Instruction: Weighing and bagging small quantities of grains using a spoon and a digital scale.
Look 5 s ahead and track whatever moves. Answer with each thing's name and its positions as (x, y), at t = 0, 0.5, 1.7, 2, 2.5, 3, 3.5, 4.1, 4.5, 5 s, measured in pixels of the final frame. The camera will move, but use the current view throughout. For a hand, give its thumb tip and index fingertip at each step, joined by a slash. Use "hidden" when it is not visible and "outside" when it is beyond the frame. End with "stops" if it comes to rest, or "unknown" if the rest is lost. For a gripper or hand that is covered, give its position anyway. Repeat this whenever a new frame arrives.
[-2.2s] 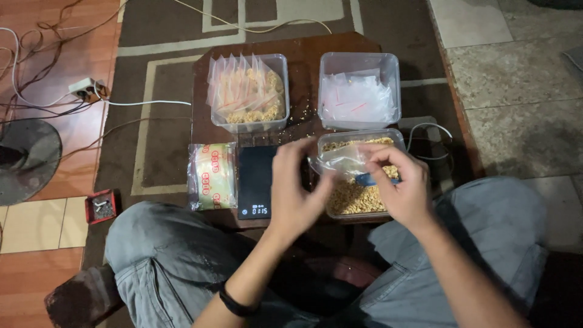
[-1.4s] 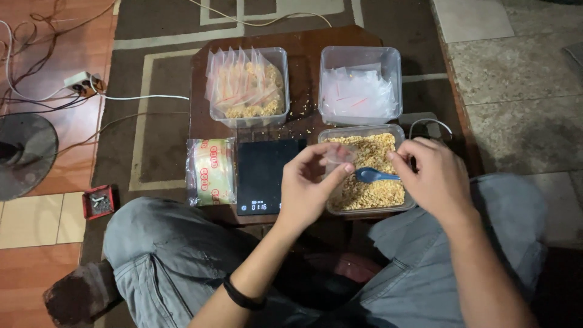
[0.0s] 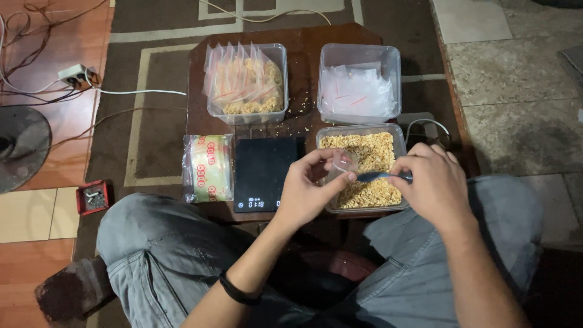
blue plastic spoon: (381, 176) (374, 150) (406, 148) (388, 161) (381, 160) (401, 149) (391, 153) (371, 167) (403, 150) (395, 149)
left hand: (358, 179)/(347, 157) (357, 170)/(347, 149) (366, 185)/(350, 160) (367, 187)/(352, 158) (361, 175)/(348, 157) (365, 183)/(350, 158) (368, 181)/(352, 153) (362, 171)/(345, 154) (367, 184)/(353, 158) (365, 181)/(352, 155)
right hand: (394, 183)/(397, 178) (383, 155)/(382, 155) (414, 142)/(407, 143) (394, 154)/(389, 154) (384, 158)/(380, 156) (406, 146)/(400, 145) (401, 148)/(396, 148) (371, 169)/(366, 166) (407, 148)/(401, 146) (408, 145)/(402, 143)

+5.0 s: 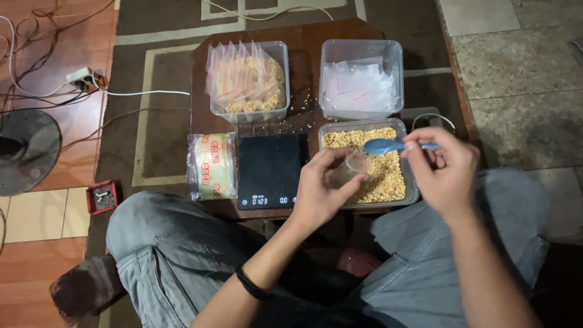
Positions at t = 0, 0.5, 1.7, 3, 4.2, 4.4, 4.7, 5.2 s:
blue plastic spoon: (394, 146) (374, 169) (377, 172) (392, 147) (382, 151) (397, 149) (374, 171) (406, 147)
right hand: (410, 142)/(403, 141) (378, 169)/(371, 169) (388, 171)/(383, 170) (406, 148)/(403, 146) (403, 152)/(402, 142) (412, 150)/(410, 144) (381, 170)/(377, 165) (419, 146)/(414, 143)

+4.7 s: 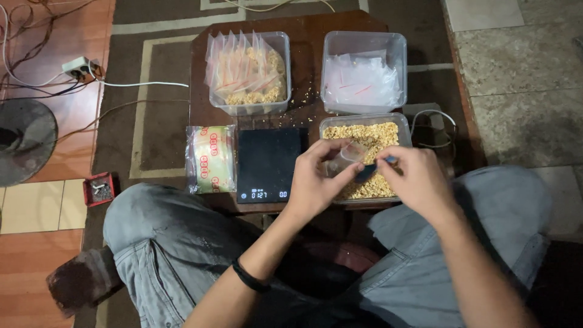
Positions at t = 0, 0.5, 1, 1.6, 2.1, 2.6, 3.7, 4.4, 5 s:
blue plastic spoon: (375, 167) (407, 143) (400, 136) (376, 164) (401, 144) (386, 161) (389, 142) (378, 164) (400, 141)
right hand: (382, 166)/(378, 161) (421, 142)/(416, 139) (417, 138)/(415, 130) (380, 162)/(377, 161) (416, 144)/(413, 141) (399, 157)/(396, 153) (405, 143)/(402, 136) (385, 163)/(383, 163) (415, 142)/(413, 139)

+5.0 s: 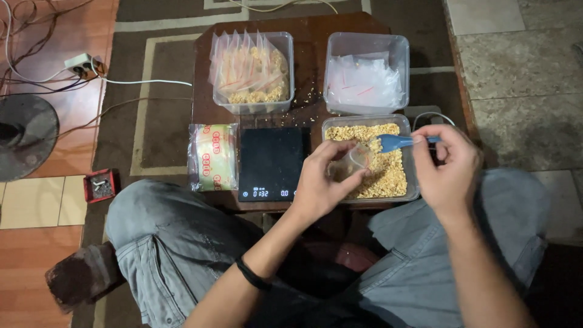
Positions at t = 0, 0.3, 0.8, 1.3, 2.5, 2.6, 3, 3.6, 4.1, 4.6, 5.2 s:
blue plastic spoon: (404, 141) (399, 138) (382, 162) (399, 150) (376, 160) (382, 158) (402, 140) (388, 145) (381, 155) (395, 141) (379, 162)
left hand: (363, 175)/(355, 146) (362, 171)/(354, 146) (364, 173)/(353, 151) (366, 173)/(354, 147) (365, 166)/(353, 145) (364, 168)/(352, 145) (362, 173)/(354, 146) (361, 162)/(352, 145) stops
right hand: (419, 142)/(417, 139) (418, 140)/(415, 133) (391, 159)/(388, 158) (412, 148)/(407, 147) (384, 161)/(379, 159) (391, 159)/(387, 158) (420, 143)/(415, 139) (400, 145)/(399, 142) (391, 156)/(386, 155) (412, 143)/(407, 135) (387, 158)/(384, 159)

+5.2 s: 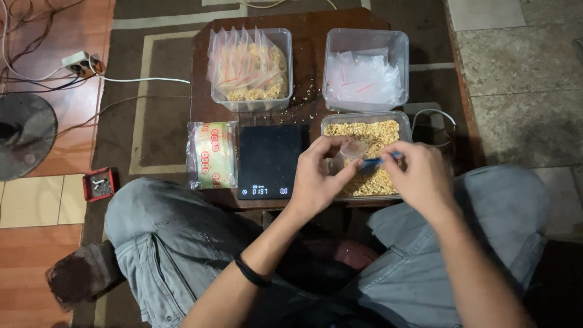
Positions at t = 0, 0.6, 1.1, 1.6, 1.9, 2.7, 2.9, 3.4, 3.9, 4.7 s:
blue plastic spoon: (378, 161) (402, 139) (396, 154) (380, 169) (402, 149) (384, 167) (373, 170) (409, 140) (402, 144) (402, 150)
right hand: (386, 157)/(383, 158) (421, 141)/(416, 135) (412, 150)/(411, 143) (388, 163)/(385, 166) (416, 149)/(410, 144) (401, 163)/(395, 157) (381, 165)/(379, 165) (426, 139)/(421, 136) (419, 142)/(419, 137) (413, 150)/(407, 143)

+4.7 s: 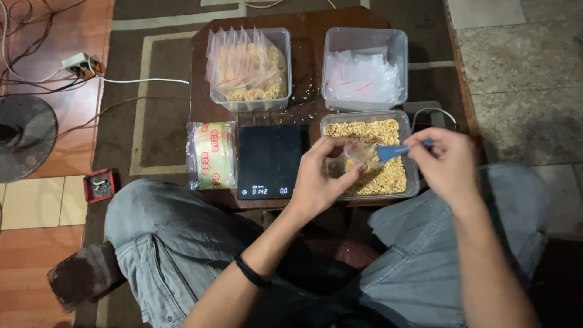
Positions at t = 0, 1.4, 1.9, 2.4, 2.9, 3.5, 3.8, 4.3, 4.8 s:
blue plastic spoon: (402, 149) (376, 163) (407, 139) (406, 134) (376, 162) (404, 135) (405, 134) (378, 158) (408, 138)
right hand: (413, 150)/(407, 142) (377, 167)/(374, 167) (423, 139)/(420, 134) (423, 135)/(421, 132) (385, 161)/(382, 160) (421, 138)/(419, 128) (422, 135)/(420, 130) (385, 156)/(383, 156) (425, 137)/(420, 131)

